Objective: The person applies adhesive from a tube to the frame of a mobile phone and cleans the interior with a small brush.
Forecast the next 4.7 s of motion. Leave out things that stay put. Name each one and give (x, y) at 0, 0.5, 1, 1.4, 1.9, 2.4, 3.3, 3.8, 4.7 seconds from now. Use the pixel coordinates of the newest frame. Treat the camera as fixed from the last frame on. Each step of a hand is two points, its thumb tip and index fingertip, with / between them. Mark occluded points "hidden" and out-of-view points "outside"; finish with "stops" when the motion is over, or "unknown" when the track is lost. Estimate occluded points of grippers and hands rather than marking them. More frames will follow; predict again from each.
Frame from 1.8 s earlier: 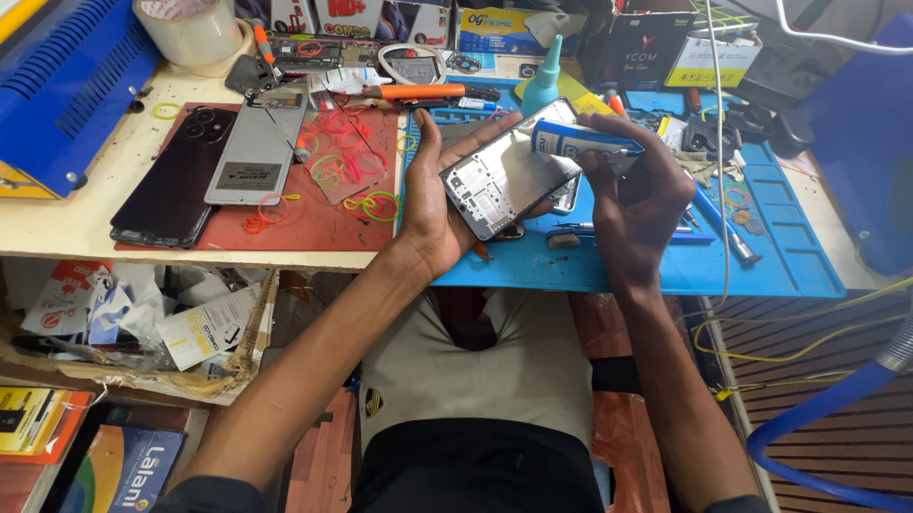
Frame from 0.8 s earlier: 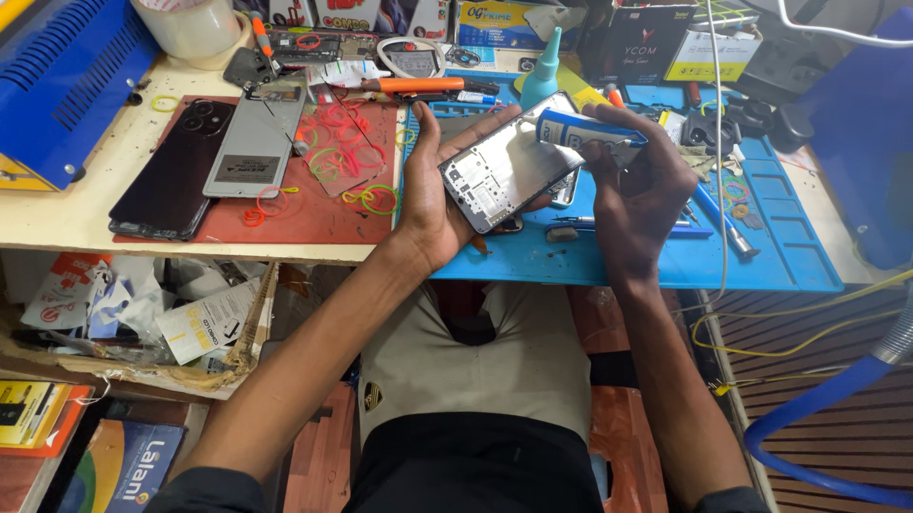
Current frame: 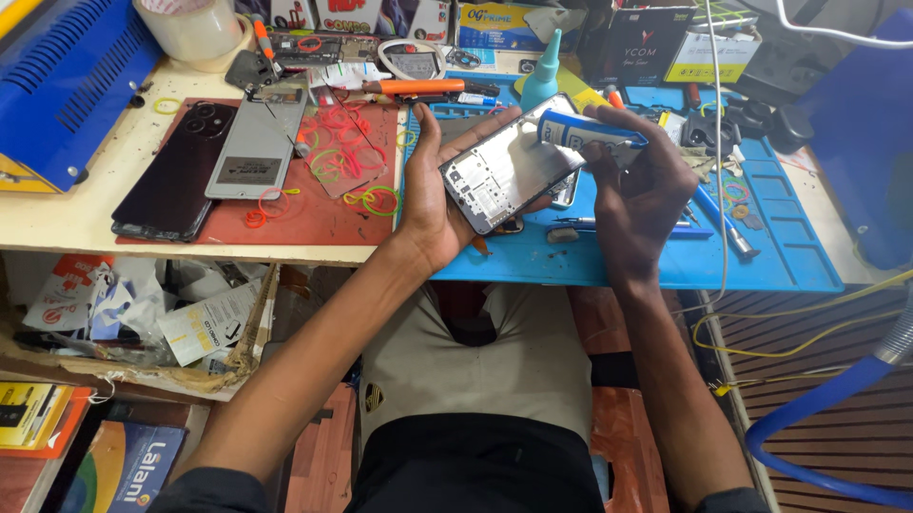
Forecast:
blue and white adhesive tube: (588, 134) (591, 133) (594, 131) (598, 131) (600, 131) (605, 128) stops
right hand: (587, 142)/(606, 107) (589, 142)/(608, 105) (590, 141)/(611, 105) (594, 140)/(614, 104) (596, 141)/(616, 105) (601, 137)/(622, 102) (603, 138)/(625, 103) (602, 137)/(621, 104) (607, 135)/(629, 100)

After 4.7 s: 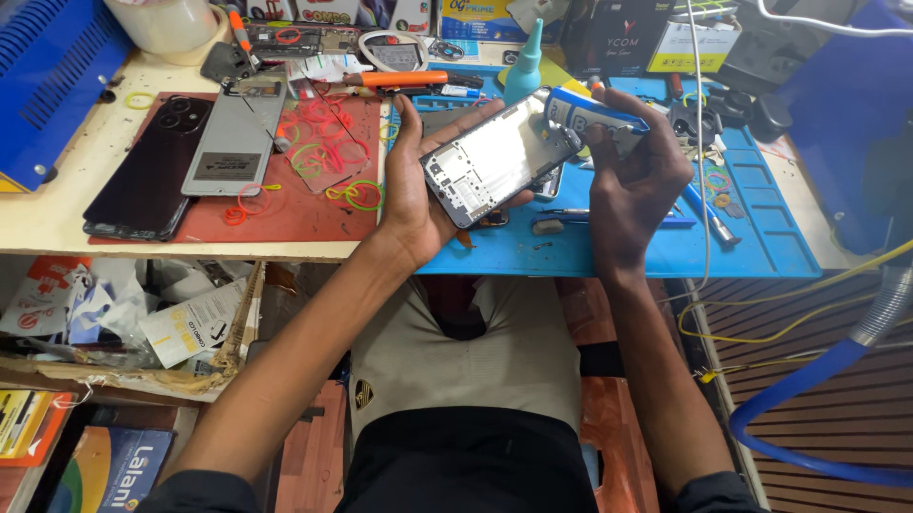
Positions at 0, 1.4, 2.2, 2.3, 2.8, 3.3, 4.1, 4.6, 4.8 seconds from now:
phone frame with silver interior: (501, 158) (500, 159) (502, 159) (501, 158) (502, 174) (491, 202) (515, 202) stops
blue and white adhesive tube: (592, 117) (603, 111) (606, 109) (607, 109) (593, 108) (550, 124) (540, 134) stops
left hand: (394, 95)/(502, 103) (388, 93)/(501, 103) (391, 93)/(504, 104) (398, 91)/(503, 102) (457, 156)/(516, 98) (463, 116)/(495, 113) (452, 125)/(517, 93) (450, 125)/(513, 96) (453, 120)/(518, 91)
right hand: (588, 125)/(608, 89) (596, 124)/(619, 87) (598, 122)/(625, 87) (596, 115)/(624, 78) (589, 117)/(613, 81) (553, 138)/(569, 98) (541, 145)/(556, 105) (535, 153)/(551, 111) (543, 149)/(556, 110)

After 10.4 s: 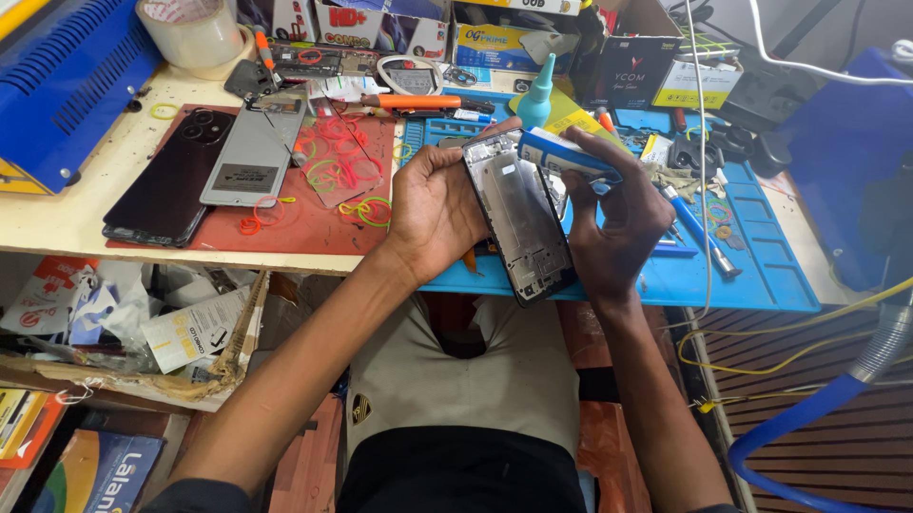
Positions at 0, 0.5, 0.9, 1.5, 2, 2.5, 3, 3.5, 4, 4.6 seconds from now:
phone frame with silver interior: (519, 217) (519, 214) (519, 215) (516, 215) (519, 215) (519, 214) (514, 207) (521, 181) (536, 196) (521, 192)
blue and white adhesive tube: (566, 157) (571, 152) (572, 153) (572, 153) (576, 151) (577, 151) (577, 153) (597, 146) (615, 139) (609, 143)
left hand: (456, 147)/(518, 121) (455, 145)/(518, 118) (454, 145)/(519, 120) (454, 146)/(518, 121) (453, 146)/(517, 121) (454, 148)/(514, 122) (446, 142)/(504, 113) (433, 147)/(468, 98) (457, 116)/(556, 143) (466, 132)/(538, 133)
right hand: (563, 167)/(582, 128) (569, 162)/(592, 128) (571, 164)/(593, 128) (571, 164)/(594, 130) (574, 161)/(595, 127) (575, 159)/(597, 128) (576, 162)/(599, 130) (601, 157)/(626, 125) (617, 154)/(645, 120) (609, 155)/(635, 129)

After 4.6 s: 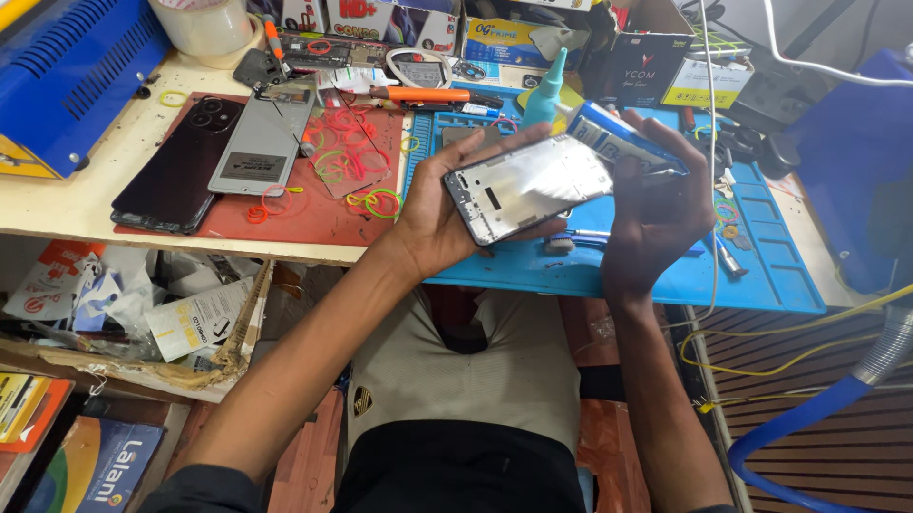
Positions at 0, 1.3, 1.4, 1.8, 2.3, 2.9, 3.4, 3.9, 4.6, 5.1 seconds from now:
blue and white adhesive tube: (621, 140) (528, 185) stops
left hand: (476, 126)/(548, 129) (455, 113)/(535, 115) (455, 113)/(534, 116) (455, 116)/(532, 119) (457, 120)/(528, 122) (460, 116)/(532, 118) (455, 122)/(526, 123) stops
right hand: (620, 152)/(648, 126) (539, 193)/(537, 158) (542, 192)/(538, 156) (536, 194)/(539, 158) (534, 197)/(537, 159) (531, 199)/(540, 160) stops

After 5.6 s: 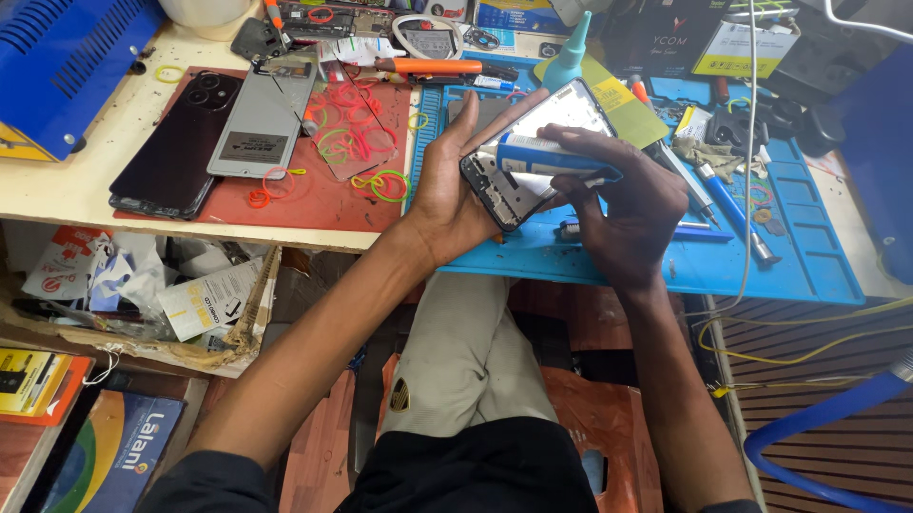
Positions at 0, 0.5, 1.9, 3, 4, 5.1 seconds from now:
blue and white adhesive tube: (553, 160) (554, 162) (561, 159) (563, 158) (571, 150) (576, 149)
right hand: (553, 174)/(565, 134) (552, 175)/(565, 136) (560, 172)/(574, 133) (566, 174)/(580, 135) (584, 167)/(588, 122) (574, 166)/(595, 126)

